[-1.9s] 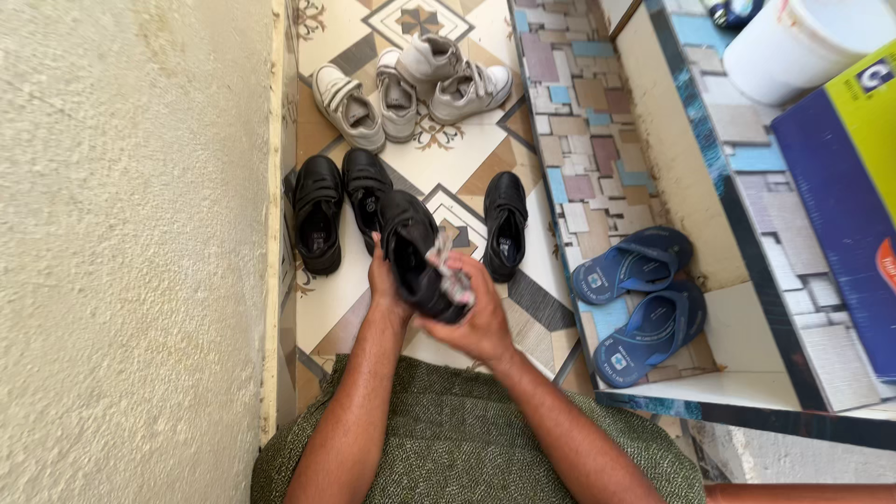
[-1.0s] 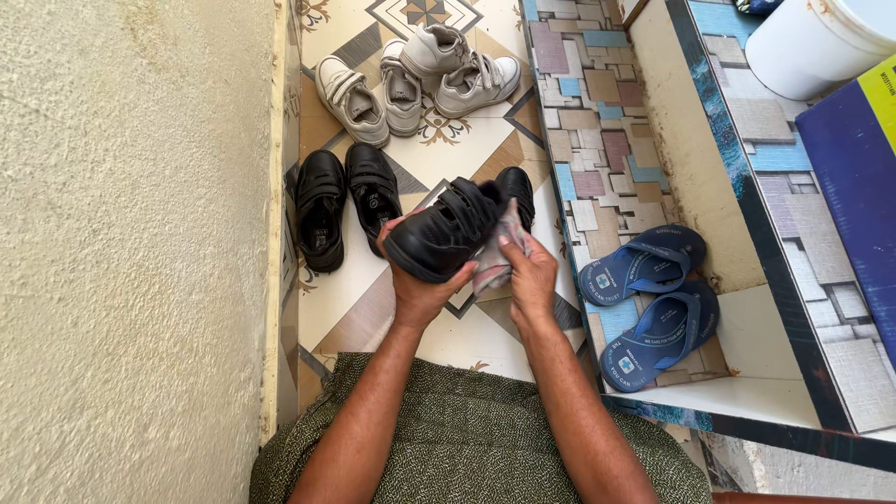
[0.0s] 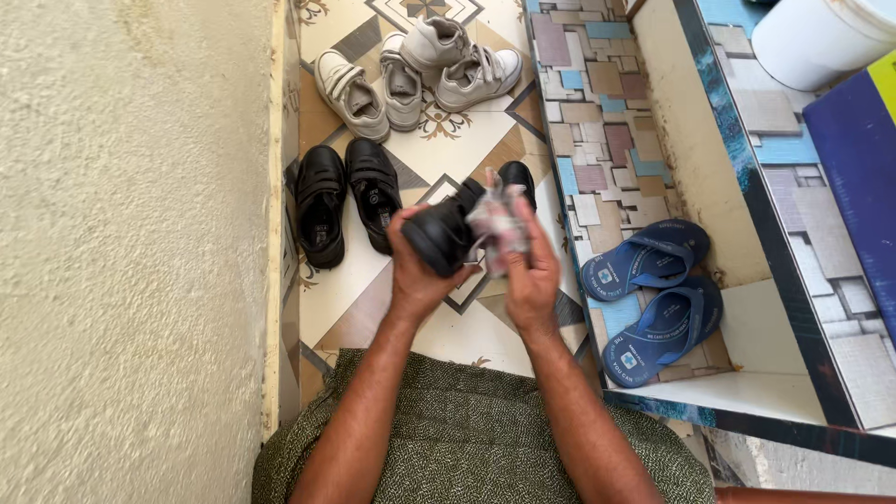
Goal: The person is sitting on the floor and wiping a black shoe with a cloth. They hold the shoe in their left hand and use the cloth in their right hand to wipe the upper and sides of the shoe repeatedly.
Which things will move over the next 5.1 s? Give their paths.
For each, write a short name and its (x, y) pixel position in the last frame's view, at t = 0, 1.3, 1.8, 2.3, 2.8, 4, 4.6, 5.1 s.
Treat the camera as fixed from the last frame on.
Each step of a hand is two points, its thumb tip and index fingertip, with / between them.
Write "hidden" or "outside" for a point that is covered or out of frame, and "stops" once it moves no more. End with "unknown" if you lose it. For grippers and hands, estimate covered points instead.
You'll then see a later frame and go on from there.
black velcro shoe: (444, 231) (436, 251) (446, 282) (412, 261) (394, 217) (407, 213) (393, 211) (429, 231)
gray and pink cloth: (497, 224) (436, 186) (420, 186) (446, 258) (466, 212) (408, 240) (473, 222) (493, 228)
left hand: (478, 269)/(414, 210) (446, 276)/(408, 189) (439, 279)/(416, 200) (368, 225)/(406, 212) (344, 222)/(381, 197) (373, 229)/(414, 214) (356, 230)/(380, 202) (429, 262)/(425, 224)
right hand: (507, 241)/(519, 199) (443, 175)/(426, 160) (432, 188)/(428, 179) (453, 249)/(430, 215) (497, 196)/(486, 173) (412, 265)/(405, 232) (489, 219)/(497, 188) (504, 205)/(515, 192)

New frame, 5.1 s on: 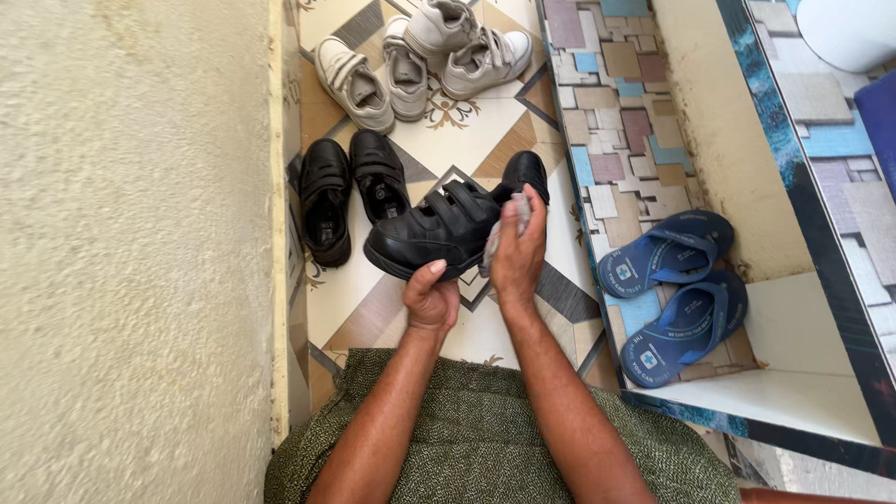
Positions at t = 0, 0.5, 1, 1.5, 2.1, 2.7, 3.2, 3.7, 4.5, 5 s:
black velcro shoe: (437, 232) (447, 232) (393, 236) (435, 267) (393, 261) (457, 262) (442, 272) (445, 293) (419, 239) (395, 213)
gray and pink cloth: (505, 228) (547, 226) (439, 268) (455, 230) (414, 253) (496, 206) (440, 214) (426, 190) (433, 247) (414, 236)
left hand: (438, 266)/(433, 224) (404, 246)/(428, 212) (371, 224)/(401, 208) (441, 215)/(458, 219) (412, 214)/(437, 215) (419, 225)/(444, 225) (399, 236)/(420, 201) (408, 227)/(420, 211) (384, 222)/(390, 202) (356, 228)/(392, 201)
right hand: (517, 204)/(528, 189) (585, 205)/(548, 202) (446, 251)/(433, 237) (464, 198)/(466, 206) (426, 263)/(418, 220) (493, 187)/(500, 153) (450, 227)/(432, 188) (422, 189)/(431, 152) (453, 224)/(456, 199) (392, 276)/(386, 239)

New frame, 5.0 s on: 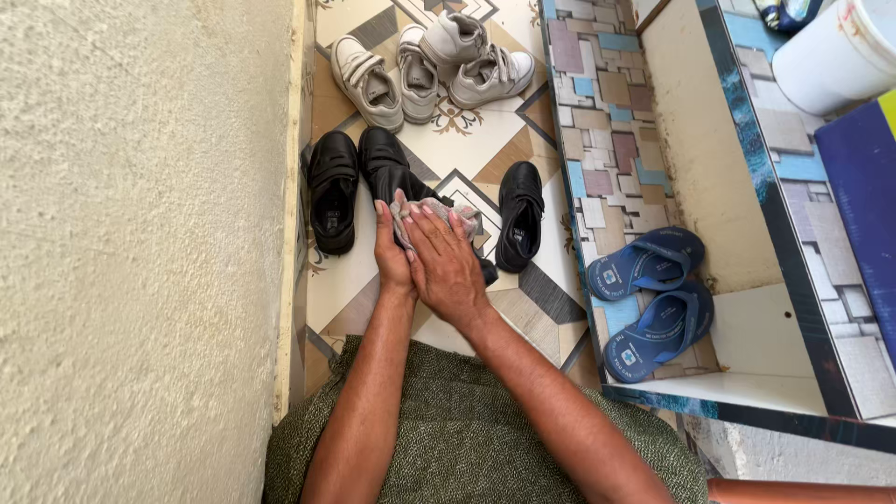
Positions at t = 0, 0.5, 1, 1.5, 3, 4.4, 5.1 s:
black velcro shoe: (410, 199) (409, 223) (423, 251) (444, 210) (488, 221) (452, 206) (426, 208)
gray and pink cloth: (434, 218) (535, 225) (441, 207) (500, 273) (540, 201) (483, 227) (449, 250)
left hand: (375, 209)/(406, 189) (337, 194)/(391, 174) (386, 215)/(410, 211) (382, 210)/(415, 194) (488, 267)/(466, 212) (459, 246)/(431, 195) (398, 213)/(425, 194)
right hand: (409, 255)/(407, 219) (558, 219)/(546, 207) (453, 214)/(442, 181) (498, 248)/(498, 228) (550, 212)/(552, 191) (500, 243)/(490, 222) (469, 254)/(459, 228)

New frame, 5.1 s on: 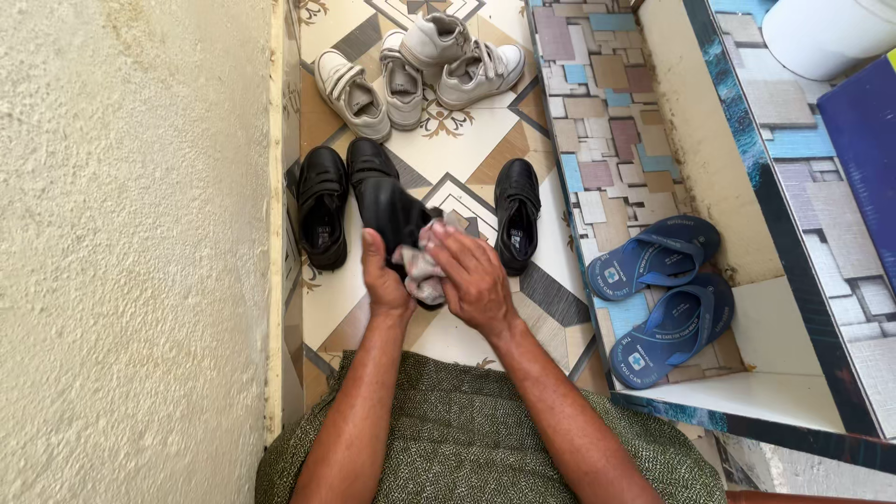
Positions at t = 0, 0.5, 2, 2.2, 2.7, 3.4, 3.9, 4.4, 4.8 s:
black velcro shoe: (395, 224) (422, 253) (398, 232) (375, 224) (406, 243) (382, 249) (376, 230) (390, 265) (372, 247)
gray and pink cloth: (421, 266) (425, 196) (450, 166) (374, 195) (500, 178) (416, 299) (402, 293) (404, 192) (416, 273)
left hand: (363, 233)/(395, 209) (367, 220)/(418, 199) (324, 229)/(361, 195) (339, 233)/(381, 197) (329, 221)/(375, 200) (337, 229)/(386, 218) (349, 221)/(377, 201) (368, 230)/(405, 214) (351, 223)/(386, 205)
right hand: (444, 267)/(429, 242) (437, 199)/(451, 154) (467, 182)/(462, 150) (395, 229)/(386, 197) (526, 188)/(508, 164) (403, 350)/(405, 265) (403, 303)/(407, 269) (412, 170)/(408, 146) (432, 288)/(423, 267)

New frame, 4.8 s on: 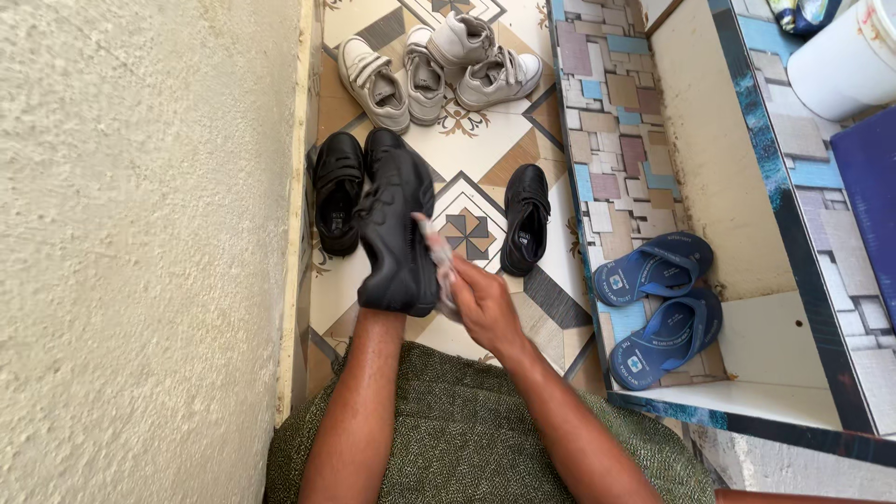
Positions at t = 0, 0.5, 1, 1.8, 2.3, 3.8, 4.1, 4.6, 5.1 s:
black velcro shoe: (396, 234) (401, 240) (414, 234) (403, 216) (440, 209) (467, 240) (429, 206) (448, 237) (441, 250)
gray and pink cloth: (440, 262) (431, 184) (444, 261) (483, 261) (501, 255) (491, 213) (455, 238) (503, 213) (468, 212)
left hand: (379, 207)/(414, 194) (383, 213)/(420, 201) (387, 211)/(424, 201) (353, 217)/(378, 191) (459, 246)/(449, 211) (451, 254)/(450, 190) (391, 220)/(432, 212) (390, 209)/(436, 195) (376, 205)/(433, 187)
right hand: (456, 278)/(446, 257) (448, 178)/(433, 141) (434, 331)/(441, 259) (452, 273)/(478, 232) (508, 238)/(504, 227) (479, 245)/(503, 194) (454, 277)/(442, 248) (500, 233)/(493, 198) (479, 205)/(449, 185)

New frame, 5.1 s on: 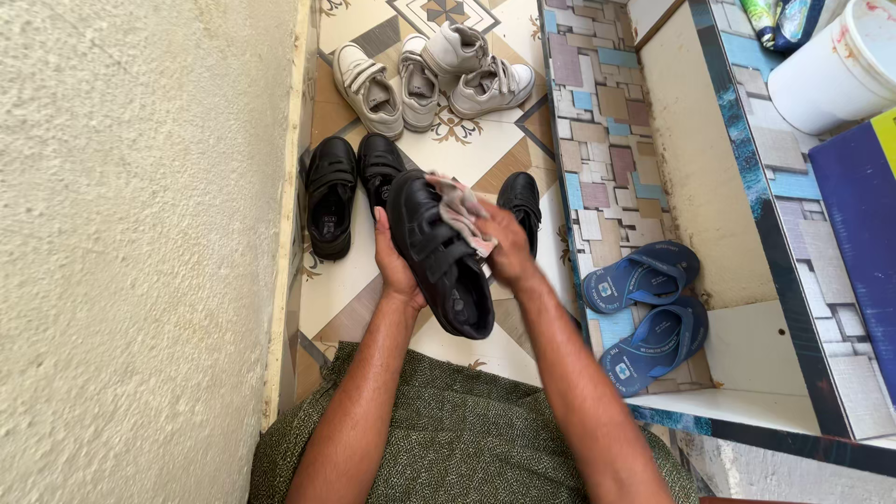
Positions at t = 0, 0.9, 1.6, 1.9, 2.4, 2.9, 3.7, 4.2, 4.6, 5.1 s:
black velcro shoe: (437, 253) (452, 221) (445, 217) (445, 214) (434, 206) (442, 231) (433, 231) (403, 222) (414, 225) (422, 228)
gray and pink cloth: (463, 217) (519, 238) (455, 243) (497, 262) (494, 248) (491, 234) (520, 237) (502, 248) (474, 270) (469, 274)
left hand: (373, 208)/(430, 192) (451, 249)/(432, 212) (436, 222)/(436, 206) (436, 255)/(417, 202) (426, 247)/(408, 194) (455, 270)/(437, 202) (378, 213)/(415, 191) (331, 213)/(366, 186) (367, 206)/(407, 187) (383, 211)/(423, 197)
right hand: (474, 210)/(445, 190) (507, 251)/(505, 240) (458, 259)/(468, 211) (482, 266)/(485, 236) (501, 275)/(498, 242) (467, 262)/(483, 207) (526, 254)/(513, 193) (518, 241)/(508, 231) (508, 291)/(472, 216) (462, 272)/(454, 233)

